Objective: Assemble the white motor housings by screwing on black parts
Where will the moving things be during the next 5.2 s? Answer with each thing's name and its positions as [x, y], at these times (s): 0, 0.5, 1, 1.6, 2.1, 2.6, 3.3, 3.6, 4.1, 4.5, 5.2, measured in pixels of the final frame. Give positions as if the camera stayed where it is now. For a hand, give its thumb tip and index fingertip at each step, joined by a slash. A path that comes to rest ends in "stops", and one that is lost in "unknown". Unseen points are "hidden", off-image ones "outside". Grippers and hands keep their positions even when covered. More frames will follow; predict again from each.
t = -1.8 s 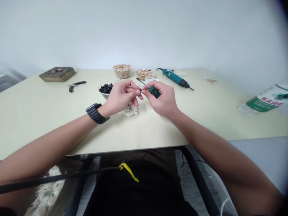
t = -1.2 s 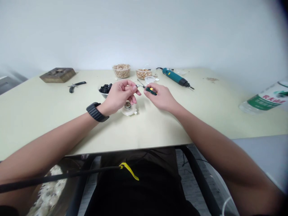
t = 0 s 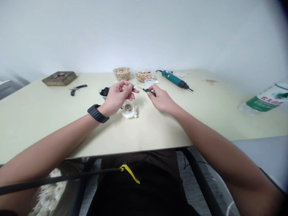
left hand: [137, 82]/[131, 87] [133, 80]/[130, 86] [134, 81]/[130, 87] [131, 83]/[130, 86] [132, 82]/[130, 88] [134, 83]/[130, 89] [134, 88]/[130, 90] [134, 89]/[130, 91] [136, 86]/[130, 91] [138, 88]/[131, 92] [135, 91]/[131, 92]

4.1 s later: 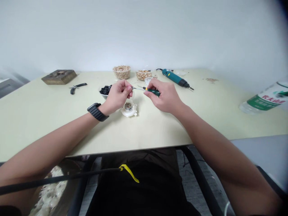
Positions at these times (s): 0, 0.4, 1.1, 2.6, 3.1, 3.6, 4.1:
green-handled screwdriver: [150, 91] [150, 91] [151, 92] [150, 93] [150, 95] [152, 99] hidden
small black plastic part: [132, 88] [133, 89] [133, 90] [134, 90] [134, 91] [132, 84] [139, 90]
left hand: [136, 85]/[130, 90] [138, 86]/[131, 91] [135, 90]/[131, 91] [137, 91]/[130, 92] [132, 92]/[132, 92] [138, 84]/[129, 85] [144, 90]/[138, 91]
right hand: [146, 93]/[148, 93] [145, 94]/[148, 94] [144, 94]/[150, 95] [142, 96]/[149, 97] [142, 94]/[148, 101] [152, 100]/[150, 98] [141, 90]/[141, 92]

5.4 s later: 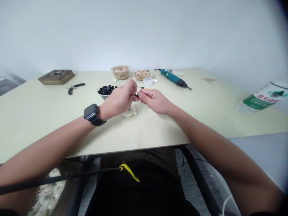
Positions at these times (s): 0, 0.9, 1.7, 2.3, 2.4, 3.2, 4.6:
white motor housing: [129, 112] [129, 112] [128, 103] [128, 101] [128, 100] [133, 103] [137, 99]
small black plastic part: [137, 95] [138, 90] [139, 100] [140, 100] [140, 100] [140, 97] [127, 93]
left hand: [133, 98]/[134, 93] [139, 90]/[133, 87] [132, 109]/[134, 99] [133, 107]/[133, 96] [134, 106]/[133, 96] [137, 104]/[138, 98] [135, 101]/[126, 92]
right hand: [135, 92]/[144, 102] [137, 91]/[140, 90] [140, 102]/[139, 100] [137, 104]/[137, 101] [137, 103]/[137, 101] [141, 101]/[139, 102] [133, 105]/[128, 92]

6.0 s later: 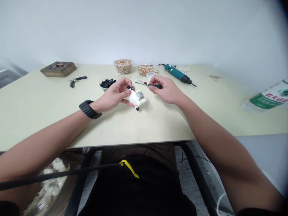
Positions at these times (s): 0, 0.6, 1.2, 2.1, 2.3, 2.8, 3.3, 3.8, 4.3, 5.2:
green-handled screwdriver: [151, 85] [150, 88] [148, 90] [149, 90] [149, 91] [149, 90] [149, 89] [148, 91] [148, 93] [148, 95]
white motor housing: [137, 98] [135, 100] [134, 103] [134, 103] [134, 102] [132, 102] [132, 102] [132, 103] [131, 106] [130, 107]
small black plastic part: [129, 88] [129, 88] [128, 90] [127, 89] [127, 90] [126, 88] [126, 88] [127, 90] [126, 92] [126, 93]
left hand: [134, 93]/[131, 88] [133, 94]/[132, 88] [132, 95]/[131, 90] [131, 93]/[131, 89] [131, 95]/[130, 89] [130, 92]/[130, 89] [130, 93]/[129, 89] [130, 94]/[130, 90] [130, 97]/[129, 93] [128, 99]/[130, 94]
right hand: [149, 88]/[152, 87] [148, 91]/[152, 89] [145, 93]/[150, 92] [145, 92]/[150, 93] [145, 91]/[151, 94] [141, 96]/[148, 93] [142, 93]/[146, 92] [141, 95]/[147, 95] [140, 95]/[149, 101] [139, 102]/[150, 98]

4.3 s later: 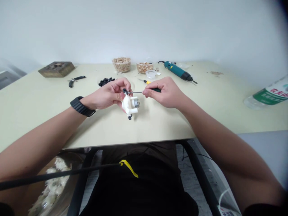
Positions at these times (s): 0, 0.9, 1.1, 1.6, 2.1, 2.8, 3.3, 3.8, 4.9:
green-handled screwdriver: [147, 91] [147, 93] [147, 93] [148, 97] [148, 96] [149, 86] [148, 87] [147, 90] [146, 93]
white motor housing: [130, 104] [129, 106] [129, 106] [130, 110] [132, 108] [133, 94] [129, 94] [127, 95] [130, 98]
small black plastic part: [125, 91] [125, 92] [125, 92] [128, 97] [128, 94] [129, 82] [127, 83] [126, 84] [128, 86]
left hand: [129, 96]/[128, 91] [127, 97]/[129, 92] [127, 97]/[129, 93] [131, 104]/[130, 98] [131, 102]/[131, 95] [134, 83]/[137, 90] [133, 94]/[132, 88] [130, 98]/[131, 90] [134, 101]/[132, 95]
right hand: [139, 93]/[149, 99] [138, 101]/[150, 96] [137, 96]/[151, 98] [137, 104]/[149, 99] [137, 100]/[147, 104] [133, 96]/[142, 93] [139, 87]/[143, 92] [140, 91]/[141, 94] [138, 92]/[146, 99]

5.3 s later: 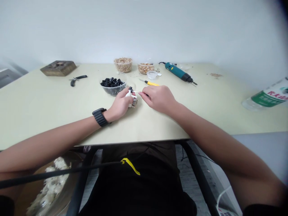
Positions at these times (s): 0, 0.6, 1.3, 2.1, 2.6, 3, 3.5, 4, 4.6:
right hand: [139, 93]/[144, 99] [138, 96]/[147, 103] [139, 96]/[147, 104] [138, 97]/[146, 105] [138, 96]/[142, 97] stops

